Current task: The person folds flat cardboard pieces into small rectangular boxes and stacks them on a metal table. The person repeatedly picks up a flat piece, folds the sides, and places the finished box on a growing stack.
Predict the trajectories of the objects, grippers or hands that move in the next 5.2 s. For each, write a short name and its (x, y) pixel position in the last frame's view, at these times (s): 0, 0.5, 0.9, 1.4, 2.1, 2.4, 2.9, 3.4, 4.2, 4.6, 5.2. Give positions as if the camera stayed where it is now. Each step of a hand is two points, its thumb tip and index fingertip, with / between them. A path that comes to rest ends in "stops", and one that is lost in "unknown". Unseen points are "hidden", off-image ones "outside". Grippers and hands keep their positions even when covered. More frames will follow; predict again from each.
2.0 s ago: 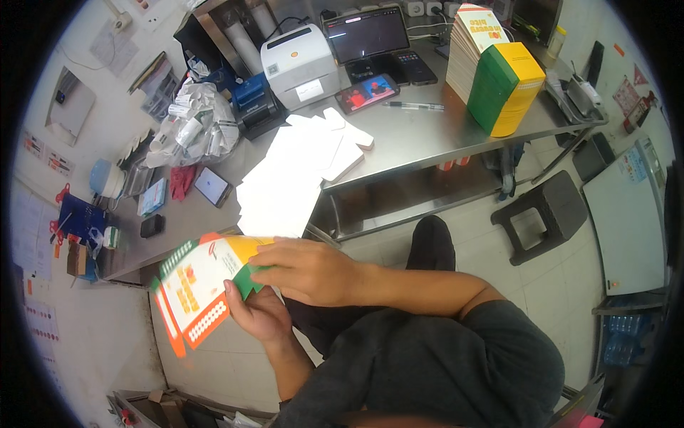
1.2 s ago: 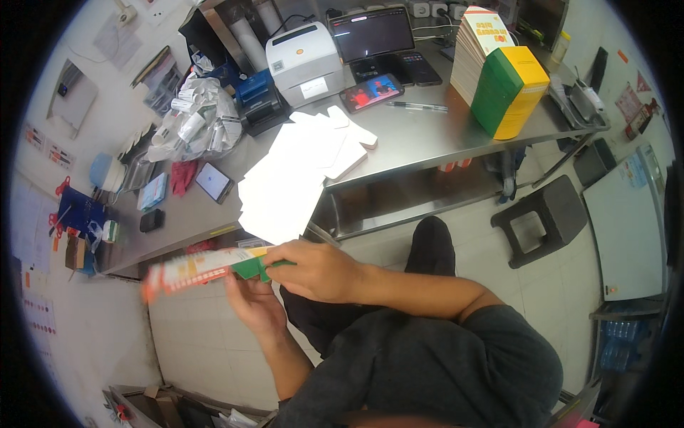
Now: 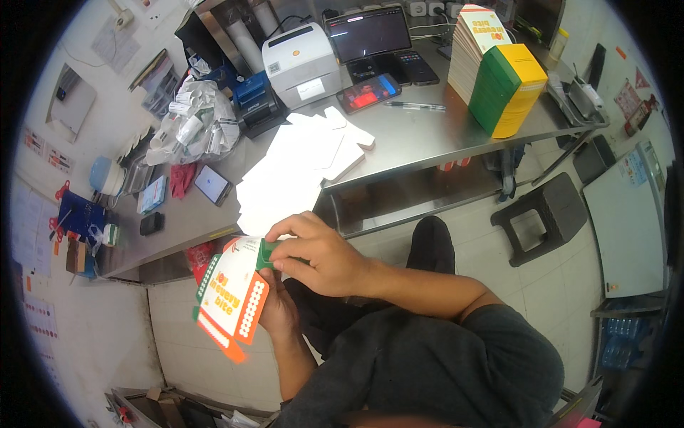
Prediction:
printed yellow, green and white cardboard box: (237, 284) (237, 296) (211, 295) (255, 283) (298, 296) (303, 299) (306, 300) (296, 292) (265, 281) (245, 279) (272, 232)
left hand: (262, 273)/(252, 257) (266, 280)/(261, 260) (263, 273)/(255, 263) (245, 288)/(252, 277) (280, 278)/(280, 278) (282, 278)/(279, 277) (282, 275)/(280, 276) (268, 281)/(263, 274) (274, 284)/(266, 271) (277, 295)/(265, 288) (287, 287)/(285, 271)
right hand: (281, 264)/(279, 261) (280, 269)/(283, 263) (278, 305)/(252, 272) (284, 288)/(271, 282) (291, 273)/(286, 267) (291, 269)/(289, 268) (289, 270)/(284, 268) (287, 280)/(282, 272) (285, 286)/(286, 280) (285, 295)/(273, 270) (313, 236)/(306, 234)

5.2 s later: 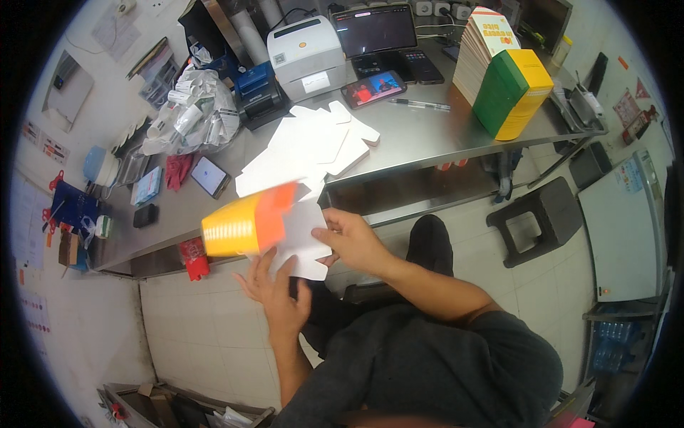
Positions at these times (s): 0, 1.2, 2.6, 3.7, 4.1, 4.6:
printed yellow, green and white cardboard box: (273, 227) (248, 290) (245, 278) (259, 259) (289, 267) (284, 278)
left hand: (287, 283)/(285, 267) (288, 256)/(289, 254) (287, 271)/(282, 260) (299, 278)/(296, 266) (315, 276)/(301, 263) (310, 269)/(299, 257)
right hand: (315, 231)/(308, 230) (309, 257)/(308, 250) (304, 268)/(304, 261) (322, 243)/(310, 225) (315, 246)/(308, 229) (314, 256)/(304, 248)

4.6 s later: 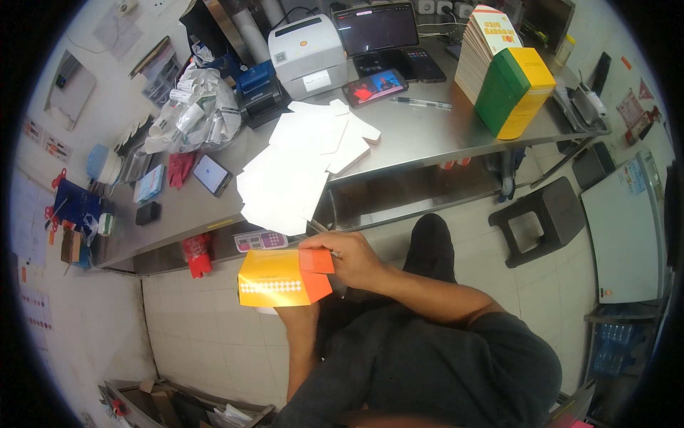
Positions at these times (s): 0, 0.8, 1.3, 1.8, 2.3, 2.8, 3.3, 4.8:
printed yellow, green and white cardboard box: (283, 276) (316, 291) (323, 293) (321, 288) (319, 287) (305, 276) (311, 287) (292, 264)
left hand: (310, 267)/(299, 255) (305, 274)/(309, 272) (314, 272)/(320, 273) (310, 273)/(315, 264) (305, 275)/(305, 265) (321, 278)/(300, 262) (283, 275)/(287, 263) (288, 272)/(286, 267)
right hand: (314, 254)/(303, 246) (324, 273)/(323, 269) (326, 264)/(326, 266) (319, 266)/(319, 268) (320, 272)/(318, 269) (314, 279)/(297, 260) (311, 275)/(302, 267) (307, 268)/(308, 265)

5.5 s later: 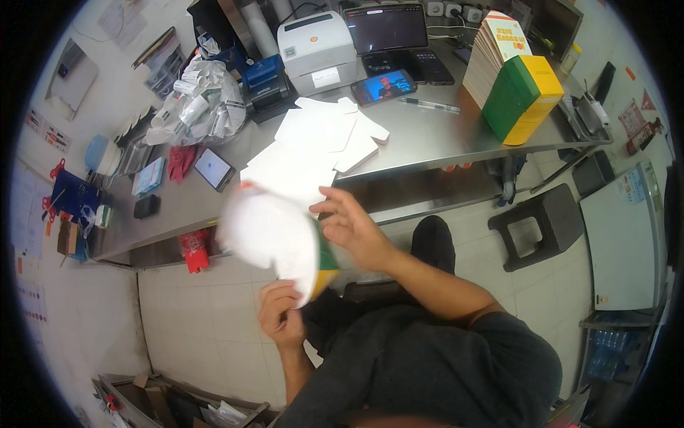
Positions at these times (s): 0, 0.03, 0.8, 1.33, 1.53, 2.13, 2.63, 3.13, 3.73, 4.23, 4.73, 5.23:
printed yellow, green and white cardboard box: (283, 246) (299, 244) (322, 287) (337, 287) (338, 285) (333, 283) (309, 278) (326, 278) (350, 232) (531, 52) (509, 65) (502, 64)
left hand: (291, 296)/(295, 303) (296, 298)/(300, 303) (265, 266)/(287, 248) (307, 250)/(309, 241) (310, 252)/(312, 240) (316, 261)/(304, 245) (280, 276)/(290, 270) (315, 282)/(287, 254) (334, 273)/(322, 242) (352, 263)/(343, 233) (351, 262)/(345, 236) (346, 269)/(342, 244)
right hand: (321, 237)/(318, 200) (324, 233)/(321, 199) (323, 237)/(307, 245) (324, 234)/(328, 236) (326, 234)/(330, 235) (323, 250)/(320, 239) (329, 278)/(319, 260) (337, 230)/(318, 236) (365, 228)/(360, 209) (542, 39)/(539, 50) (519, 55)/(522, 61) (492, 55)/(496, 56)

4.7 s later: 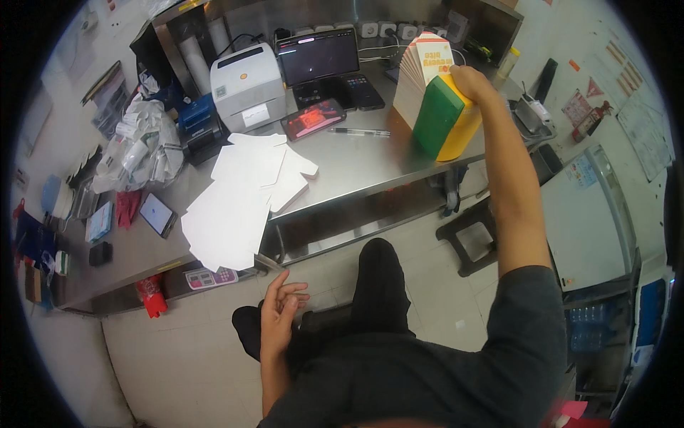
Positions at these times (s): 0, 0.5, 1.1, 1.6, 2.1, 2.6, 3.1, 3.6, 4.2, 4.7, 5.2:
printed yellow, green and white cardboard box: (441, 80) (433, 80) (432, 76) (461, 70) stops
printed yellow, green and white cardboard box: (237, 198) (237, 198) (237, 198) (237, 198) (234, 194) (231, 193) (245, 197) (179, 270) (193, 257) (233, 273) (191, 218)
left hand: (296, 297)/(287, 272) (293, 304)/(286, 280) (291, 305)/(288, 283) (262, 268)/(246, 241) (231, 245)/(228, 242) (224, 247)/(221, 255) (278, 278)/(269, 266) (247, 276)/(248, 276) (268, 267)/(257, 257) (285, 282)/(284, 277) (278, 291)/(265, 286)
right hand: (451, 68)/(455, 73) (423, 72)/(428, 72) (420, 62)/(431, 58) (349, 123)/(354, 135) (340, 149)/(343, 158) (324, 167)/(325, 172) (281, 240)/(272, 234) (265, 278)/(253, 261) (267, 259)/(263, 259) (270, 264)/(272, 263) (270, 262)/(263, 261)

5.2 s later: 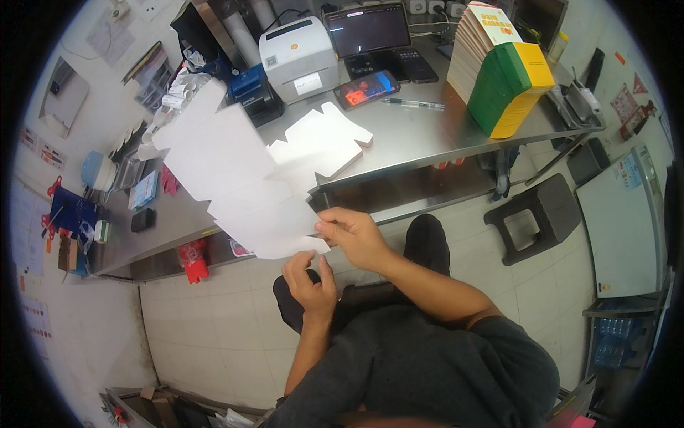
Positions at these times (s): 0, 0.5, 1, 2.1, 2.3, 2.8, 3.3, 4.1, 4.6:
printed yellow, green and white cardboard box: (240, 180) (244, 184) (219, 234) (239, 240) (229, 231) (217, 282) (240, 291) (243, 297) (232, 286)
left hand: (323, 258)/(311, 252) (292, 248)/(287, 243) (297, 253)/(295, 250) (294, 265)/(273, 250) (306, 274)/(279, 260) (242, 281)/(241, 253) (279, 270)/(271, 263) stops
right hand: (319, 227)/(312, 226) (320, 240)/(314, 229) (317, 248)/(313, 245) (303, 272)/(291, 247) (298, 276)/(276, 236) (288, 281)/(272, 264) (290, 258)/(286, 249) (293, 264)/(290, 259) (290, 271)/(281, 250)

